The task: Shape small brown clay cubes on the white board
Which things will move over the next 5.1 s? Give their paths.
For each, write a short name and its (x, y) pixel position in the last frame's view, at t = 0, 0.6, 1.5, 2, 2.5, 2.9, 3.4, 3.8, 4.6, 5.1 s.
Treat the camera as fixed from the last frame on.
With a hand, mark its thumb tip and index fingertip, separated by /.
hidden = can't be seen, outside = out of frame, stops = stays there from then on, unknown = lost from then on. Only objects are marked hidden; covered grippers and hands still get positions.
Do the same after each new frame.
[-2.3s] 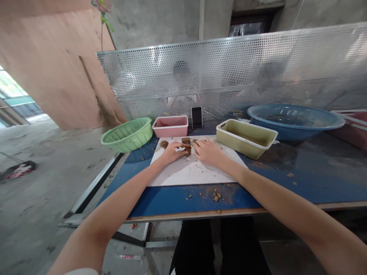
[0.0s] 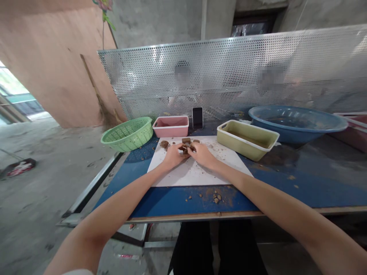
left hand: (189, 155)/(188, 150) (189, 153)/(185, 143) (185, 156)/(187, 140) (187, 154)/(188, 142) stops
right hand: (188, 148)/(190, 153) (194, 143)/(194, 149) (193, 152)/(187, 148) (193, 150)/(191, 147) (188, 154)/(188, 159) (189, 153)/(189, 158) (190, 154)/(191, 159) (190, 155)/(192, 160) (190, 152)/(191, 157) (192, 149)/(192, 153)

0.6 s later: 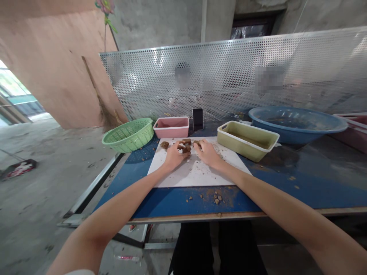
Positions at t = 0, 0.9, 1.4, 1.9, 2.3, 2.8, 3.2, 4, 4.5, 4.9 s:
right hand: (195, 143)/(195, 149) (193, 153)/(188, 148) (194, 150)/(191, 147) (189, 155)/(189, 160) (190, 154)/(189, 159) (191, 155)/(192, 160) (191, 155)/(193, 160) (191, 153)/(192, 157) (193, 150)/(192, 154) (194, 149)/(193, 153)

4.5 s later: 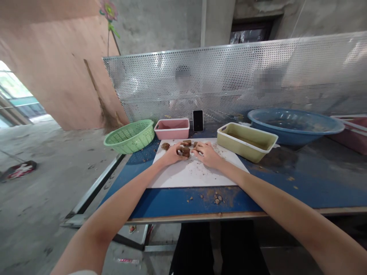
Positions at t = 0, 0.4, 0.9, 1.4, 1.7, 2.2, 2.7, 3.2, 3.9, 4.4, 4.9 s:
left hand: (189, 159)/(190, 145) (189, 154)/(185, 142) (186, 152)/(184, 141) (187, 152)/(185, 142) (185, 149)/(183, 140) (167, 144)/(168, 141) (179, 147)/(177, 140) (179, 158)/(181, 151) (181, 157)/(185, 155) (182, 156)/(181, 148) (187, 154)/(183, 139)
right hand: (194, 151)/(193, 155) (194, 150)/(193, 155) (194, 151)/(193, 155) (194, 152)/(194, 157) (193, 152)/(193, 157) (194, 152)/(195, 157) (194, 152)/(193, 155) (190, 155)/(190, 155) (187, 157)/(187, 159) (190, 155)/(189, 156) (193, 151)/(190, 151)

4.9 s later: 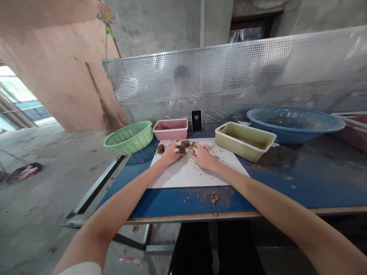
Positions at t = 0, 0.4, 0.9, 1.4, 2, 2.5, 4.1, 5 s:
left hand: (185, 154)/(181, 139) (186, 154)/(182, 139) (187, 155)/(183, 139) (188, 156)/(185, 140) (187, 157)/(184, 140) (188, 159)/(187, 143) stops
right hand: (191, 152)/(188, 151) (190, 150)/(189, 150) (190, 152)/(189, 153) (190, 153)/(191, 154) (193, 153)/(192, 155) (192, 153)/(195, 159) (189, 156)/(192, 162) (189, 155)/(191, 161)

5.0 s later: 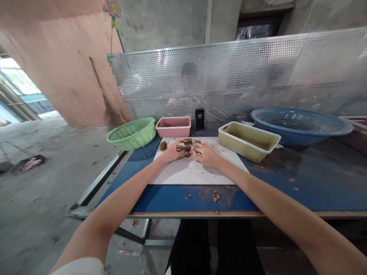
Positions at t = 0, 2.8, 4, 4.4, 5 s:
rough brown clay lump: (163, 146) (168, 147) (153, 140) (151, 139) (188, 139)
left hand: (190, 154)/(188, 143) (169, 144)/(168, 140) (156, 136)/(158, 137) (157, 133)/(158, 135) (175, 129)/(186, 124)
right hand: (192, 153)/(193, 159) (322, 37)/(232, 121) unknown

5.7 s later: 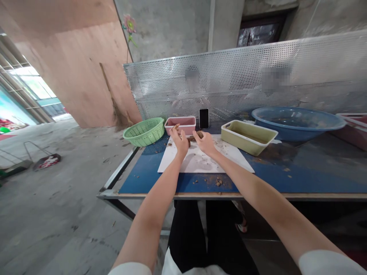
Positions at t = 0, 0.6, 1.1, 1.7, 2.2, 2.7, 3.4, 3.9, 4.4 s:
rough brown clay lump: (199, 135) (193, 137) (192, 137) (189, 136) (187, 137) (184, 136) stops
left hand: (181, 131)/(180, 125) (194, 133)/(194, 130) (191, 136)/(191, 127) (190, 133)/(190, 129) (189, 138)/(189, 128) (185, 135)/(182, 127) stops
right hand: (192, 130)/(199, 140) (190, 141)/(192, 133) (190, 146)/(190, 135) (190, 143)/(189, 138) (189, 145)/(190, 142) (190, 144)/(190, 143) (191, 140)/(191, 141) (193, 141)/(191, 143) (190, 139)/(192, 142)

